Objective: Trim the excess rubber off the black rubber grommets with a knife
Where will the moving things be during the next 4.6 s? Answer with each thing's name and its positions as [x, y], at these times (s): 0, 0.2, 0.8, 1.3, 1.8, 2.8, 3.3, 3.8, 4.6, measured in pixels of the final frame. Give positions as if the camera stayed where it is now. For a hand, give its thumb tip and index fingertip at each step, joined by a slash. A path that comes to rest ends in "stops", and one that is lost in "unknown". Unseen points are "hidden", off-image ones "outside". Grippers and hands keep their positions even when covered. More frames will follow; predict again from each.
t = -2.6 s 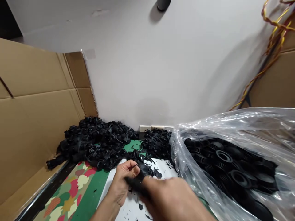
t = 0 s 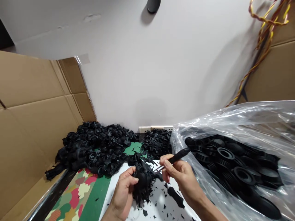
black-handled trimming knife: [173, 160] [174, 161] [162, 170] [170, 159] [169, 164] [159, 175] [181, 152] [171, 169] [165, 175]
black ribbed rubber grommet: [142, 181] [143, 180] [147, 182] [160, 200] [146, 181] [150, 187] [165, 215] [146, 181] [144, 180]
left hand: [139, 181]/[140, 171] [139, 181]/[143, 172] [142, 175]/[137, 161] [158, 191]/[159, 188] [151, 183]/[144, 167] [149, 177]/[148, 180] [165, 208]/[159, 207] [144, 174]/[144, 176] [148, 182]/[143, 174]
right hand: [161, 160]/[161, 166] [164, 162]/[161, 166] [153, 169]/[156, 177] [162, 161]/[163, 169] [162, 161]/[164, 169] [152, 174]/[155, 184] [167, 155]/[167, 162] [161, 165]/[157, 165] [154, 175]/[152, 179]

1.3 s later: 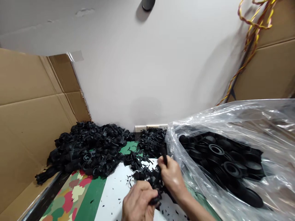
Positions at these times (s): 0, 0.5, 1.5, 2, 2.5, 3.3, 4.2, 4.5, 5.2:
black-handled trimming knife: [165, 158] [163, 163] [154, 174] [175, 150] [165, 168] [160, 174] [148, 203] [149, 209] hidden
black ribbed rubber grommet: [155, 199] [141, 181] [145, 187] [160, 214] [142, 181] [140, 180] [140, 185] [142, 189] [136, 182]
left hand: [153, 190]/[154, 187] [146, 183]/[139, 167] [144, 177]/[143, 180] [160, 206]/[154, 206] [139, 174]/[139, 176] [143, 182]/[138, 173] [144, 191]/[140, 184] [145, 191]/[138, 186] [140, 177]/[138, 173]
right hand: [157, 160]/[158, 168] [156, 160]/[158, 168] [147, 174]/[150, 183] [161, 154]/[162, 161] [156, 164]/[152, 164] [149, 175]/[147, 178] [153, 185]/[144, 187] [159, 192]/[148, 194] unknown

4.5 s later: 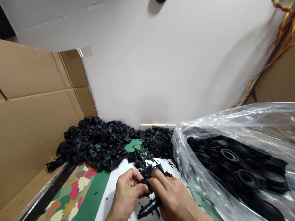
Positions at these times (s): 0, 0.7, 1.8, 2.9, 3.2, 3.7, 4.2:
black-handled trimming knife: [152, 206] hidden [165, 171] [166, 170] [165, 171] [171, 169] [172, 170]
black ribbed rubber grommet: [145, 185] [139, 178] [144, 176] [143, 176] stops
left hand: [148, 188]/[142, 182] [144, 174]/[142, 170] [150, 183]/[144, 169] [147, 186]/[142, 172] stops

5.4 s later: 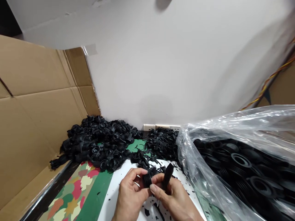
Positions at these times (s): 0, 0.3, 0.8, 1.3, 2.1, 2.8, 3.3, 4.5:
black-handled trimming knife: [167, 177] [170, 178] [171, 180] [171, 176] [183, 174] [178, 180] [178, 185] [182, 172]
left hand: [152, 188]/[147, 173] [148, 190]/[150, 176] [151, 187]/[148, 175] [147, 184]/[147, 174] [143, 180]/[147, 180] [145, 180]/[148, 182] [145, 181]/[150, 184] [146, 184]/[149, 178]
right hand: [151, 183]/[152, 183] [151, 182]/[152, 185] [152, 178]/[156, 186] [154, 177]/[157, 187] [169, 172]/[160, 167] [160, 181]/[159, 178] [156, 186]/[155, 185] [171, 168]/[165, 175]

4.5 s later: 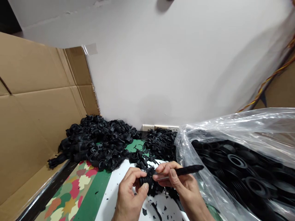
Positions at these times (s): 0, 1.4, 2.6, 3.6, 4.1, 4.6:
black-handled trimming knife: [180, 172] [163, 179] [163, 177] [159, 181] [182, 170] [176, 185]
left hand: [144, 184]/[147, 178] [151, 190]/[148, 175] [148, 187]/[144, 172] [148, 188]/[139, 172] [148, 190]/[144, 175] [147, 189]/[145, 180]
right hand: [169, 168]/[163, 175] [150, 178]/[154, 190] [151, 177]/[156, 190] [147, 181]/[149, 188] [168, 168]/[161, 163] [157, 186]/[156, 181]

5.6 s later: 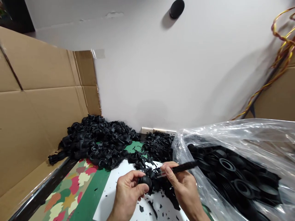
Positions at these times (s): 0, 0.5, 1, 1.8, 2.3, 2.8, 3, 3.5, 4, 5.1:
black-handled trimming knife: [178, 169] [155, 183] [155, 181] [170, 169] [154, 182] [148, 186] [173, 169] [184, 164] [175, 169] [163, 175]
black ribbed rubber grommet: [145, 183] [145, 183] [145, 183] [146, 182] [146, 184] [146, 181] [146, 180] [144, 178] stops
left hand: [148, 186]/[146, 179] [152, 188]/[147, 177] [149, 183]/[147, 172] [146, 179]/[144, 173] [148, 182]/[144, 173] [146, 184]/[145, 174] [146, 178]/[143, 172] [145, 175]/[141, 170] [146, 179]/[141, 169] [144, 183]/[141, 172]
right hand: [165, 166]/[163, 170] [155, 182]/[151, 190] [155, 182]/[151, 190] [160, 169]/[162, 176] [153, 182]/[153, 190] [157, 186]/[152, 183] [165, 168]/[164, 172] [176, 158]/[166, 165] [164, 164]/[164, 174] [151, 180]/[149, 183]

